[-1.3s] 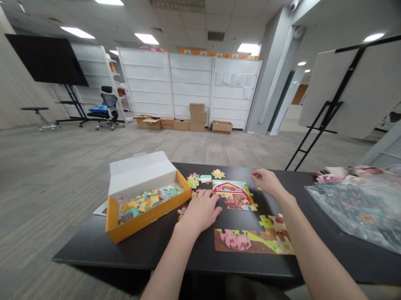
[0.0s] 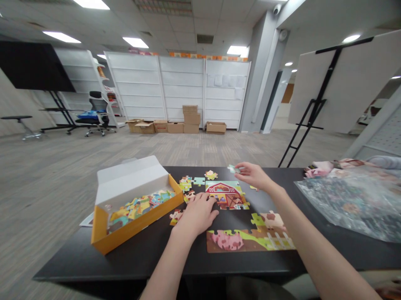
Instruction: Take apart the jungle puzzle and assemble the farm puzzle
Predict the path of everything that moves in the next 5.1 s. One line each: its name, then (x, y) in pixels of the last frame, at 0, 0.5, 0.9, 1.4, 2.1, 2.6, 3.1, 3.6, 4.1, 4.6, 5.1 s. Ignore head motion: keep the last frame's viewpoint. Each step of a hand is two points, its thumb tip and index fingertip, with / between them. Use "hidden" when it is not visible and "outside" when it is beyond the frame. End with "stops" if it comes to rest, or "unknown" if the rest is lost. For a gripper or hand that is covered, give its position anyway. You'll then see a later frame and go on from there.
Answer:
light blue cloud puzzle piece: (233, 169) (262, 179) (260, 178) (257, 180) (256, 181) hidden hidden hidden (265, 185) stops
green field puzzle section: (255, 187) (255, 187) (255, 187) (255, 187) (257, 189) (256, 191) (255, 193) (261, 191) (268, 193) stops
yellow-green puzzle piece: (185, 187) (185, 187) (185, 187) (185, 187) (185, 187) (185, 187) (185, 187) (185, 187) (185, 187) (186, 185) (198, 185)
right hand: (235, 176)/(235, 171) (263, 182)/(264, 179) (264, 182)/(262, 182) (262, 184)/(260, 185) (256, 187)/(254, 183) (250, 195)/(246, 188) (250, 196)/(247, 190) (256, 196)/(253, 190) (215, 184)/(214, 183) (190, 190)/(186, 182) (199, 184)/(200, 179)

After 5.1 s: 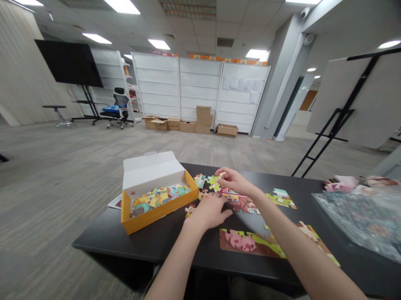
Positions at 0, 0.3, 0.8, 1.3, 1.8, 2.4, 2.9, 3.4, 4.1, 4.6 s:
yellow-green puzzle piece: (214, 183) (232, 184) (246, 188) (263, 194) (259, 196) stops
left hand: (230, 210)/(229, 203) (233, 195)/(229, 199) (242, 194)/(241, 195) (239, 207)/(238, 201) (239, 208)/(236, 204) (235, 209)/(233, 205) (236, 209)/(233, 204) (233, 209)/(232, 206) stops
right hand: (215, 182)/(215, 177) (237, 186)/(238, 179) (248, 190)/(247, 184) (263, 195)/(265, 192) (261, 196)/(263, 195) (260, 196)/(260, 195) (256, 200)/(257, 196) (275, 189)/(274, 191) (274, 206)/(270, 196) (269, 204)/(266, 196)

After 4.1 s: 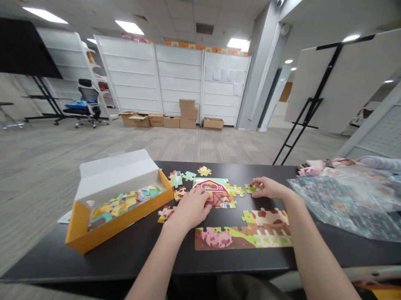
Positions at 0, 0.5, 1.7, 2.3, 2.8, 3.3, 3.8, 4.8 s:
right hand: (253, 196)/(250, 187) (249, 195)/(247, 187) (247, 193)/(245, 187) (261, 188)/(263, 189) (256, 180)/(258, 180) (256, 186)/(262, 184) (252, 180)/(257, 178) (257, 184)/(258, 181)

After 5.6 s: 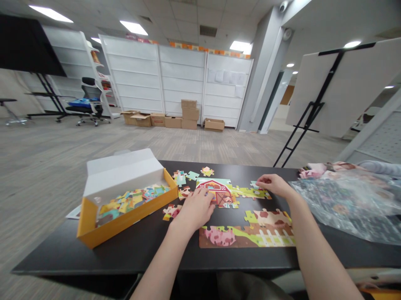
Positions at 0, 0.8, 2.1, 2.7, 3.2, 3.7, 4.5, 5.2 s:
red barn puzzle piece: hidden hidden (194, 210) (196, 209) (202, 199) (207, 201) (206, 201) hidden
left hand: (213, 205)/(213, 199) (217, 204)/(216, 202) (172, 197)/(176, 195) (188, 215)/(192, 205) (200, 206)/(202, 192) (200, 204)/(207, 202) (206, 203)/(212, 203) (201, 205)/(202, 206)
right hand: (257, 186)/(258, 186) (258, 188)/(259, 187) (254, 173)/(255, 173) (250, 175)/(251, 176) (248, 176)/(249, 178) (247, 177)/(247, 178) (247, 178)/(246, 180) (200, 175)/(200, 176)

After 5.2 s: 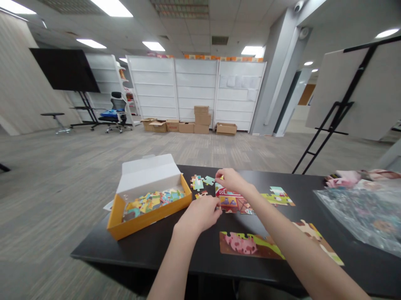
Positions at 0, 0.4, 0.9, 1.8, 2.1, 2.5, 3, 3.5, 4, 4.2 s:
teal sky puzzle piece: (209, 181) (206, 180) (250, 170) (253, 185) (259, 183) (269, 186) (266, 190) stops
right hand: (216, 180)/(217, 181) (207, 186)/(208, 178) (251, 171)/(252, 168) (254, 183)/(251, 182) (260, 181)/(257, 179) (269, 182)/(267, 182) (266, 191)/(264, 187) (271, 186)/(270, 187) (268, 187)/(268, 188) (267, 187)/(267, 188)

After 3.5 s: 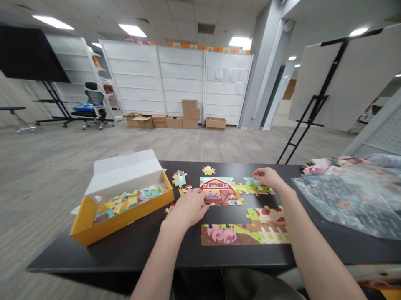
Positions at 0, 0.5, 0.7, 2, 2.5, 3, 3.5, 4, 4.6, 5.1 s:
blue and green puzzle piece: (180, 178) (180, 178) (180, 178) (176, 177) (239, 171) (243, 179) (241, 179) (237, 180) stops
left hand: (207, 205)/(206, 199) (205, 206)/(206, 200) (201, 204)/(203, 200) (194, 206)/(193, 205) (206, 201)/(204, 200) (208, 201)/(206, 200) (208, 201)/(206, 202) (208, 203)/(206, 203) (230, 249)/(226, 225) (197, 198)/(198, 198)
right hand: (255, 177)/(254, 177) (251, 178)/(252, 179) (250, 178)/(250, 179) (176, 180)/(180, 177) (241, 169)/(240, 169) (241, 179)/(238, 176) (240, 178)/(239, 179) (262, 175)/(260, 177) (265, 205)/(262, 204) (261, 200)/(260, 204)

